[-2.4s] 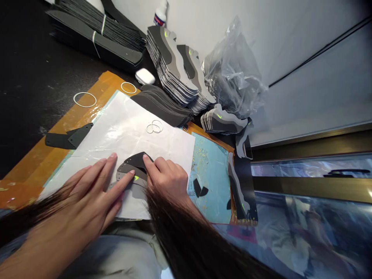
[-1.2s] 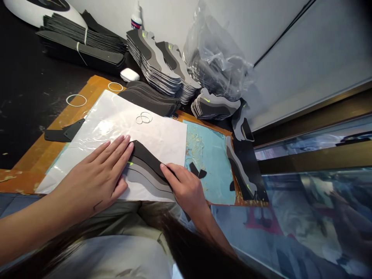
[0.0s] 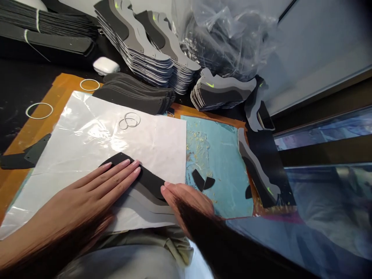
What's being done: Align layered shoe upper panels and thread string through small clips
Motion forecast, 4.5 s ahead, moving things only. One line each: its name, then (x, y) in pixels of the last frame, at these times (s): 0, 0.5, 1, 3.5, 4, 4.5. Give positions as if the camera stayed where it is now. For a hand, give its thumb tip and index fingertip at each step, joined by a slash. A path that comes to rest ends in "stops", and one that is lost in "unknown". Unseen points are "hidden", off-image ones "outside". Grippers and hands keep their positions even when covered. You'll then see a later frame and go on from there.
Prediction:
grey and black layered shoe panel: (145, 192) (150, 196) (148, 195) (142, 190) (139, 185) (131, 186)
left hand: (120, 209)/(141, 176) (139, 221)/(151, 179) (141, 217)/(152, 178) (155, 221)/(178, 189) unknown
right hand: (174, 197)/(160, 190) (176, 206)/(161, 192) (181, 203)/(165, 192) (180, 207)/(175, 187) (146, 218)/(162, 185) (143, 186)/(154, 175)

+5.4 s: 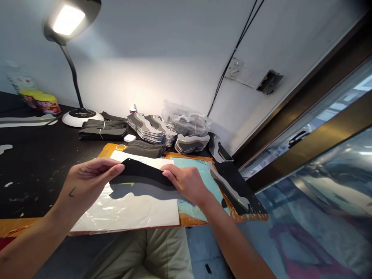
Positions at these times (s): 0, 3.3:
grey and black layered shoe panel: (148, 180) (228, 187)

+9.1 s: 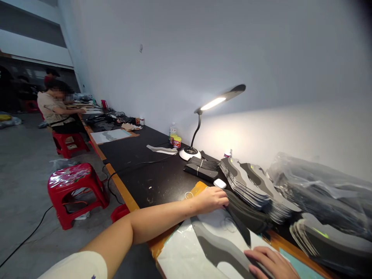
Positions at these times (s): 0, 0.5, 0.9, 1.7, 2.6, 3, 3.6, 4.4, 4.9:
grey wavy shoe panel with green logo: hidden (237, 249) (237, 249) (237, 249) (237, 249) (237, 249) (239, 240) (234, 240) (235, 241)
black curved shoe strip: (238, 217) (247, 227) (241, 239) (238, 256) (260, 263) (249, 260) (244, 262) (244, 269) (245, 271)
black curved shoe strip: hidden hidden hidden hidden (267, 240) (244, 211) hidden hidden hidden
left hand: (227, 206)/(225, 207) (237, 227)/(231, 221) (235, 237)/(231, 232) (262, 269)/(255, 263) (283, 233)/(277, 232) (257, 221)/(253, 216) outside/(261, 269) outside outside

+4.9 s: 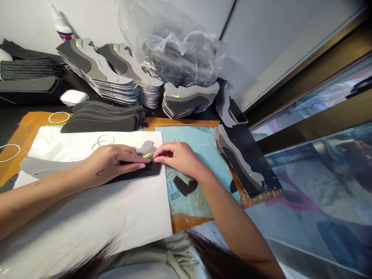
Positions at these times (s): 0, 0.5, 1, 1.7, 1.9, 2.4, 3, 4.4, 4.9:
right hand: (153, 160)/(152, 161) (153, 161)/(153, 161) (158, 156)/(156, 155) (159, 155)/(157, 156) (163, 149)/(158, 152) (158, 156)/(157, 158) (158, 156)/(159, 159) (155, 164)/(161, 163) (156, 170)/(160, 165)

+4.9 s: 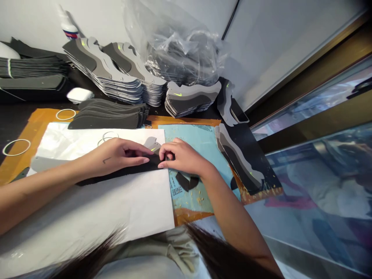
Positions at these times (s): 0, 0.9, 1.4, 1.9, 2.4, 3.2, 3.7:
grey wavy shoe panel with green logo: (102, 161) (99, 163) (97, 165) (96, 164) stops
black curved shoe strip: (123, 171) (116, 174) (115, 175) (115, 176) (111, 175) (112, 175) (119, 173)
left hand: (148, 160)/(151, 155) (120, 169)/(117, 168) (119, 168)/(118, 169) (120, 169)/(119, 169) (105, 175)/(109, 169) (104, 177)/(108, 164) (106, 189)/(104, 171)
right hand: (159, 166)/(163, 162) (146, 170)/(156, 168) (143, 171)/(155, 167) (122, 171)/(137, 169) (120, 173)/(135, 169) (117, 173)/(134, 170) (141, 145)/(153, 155)

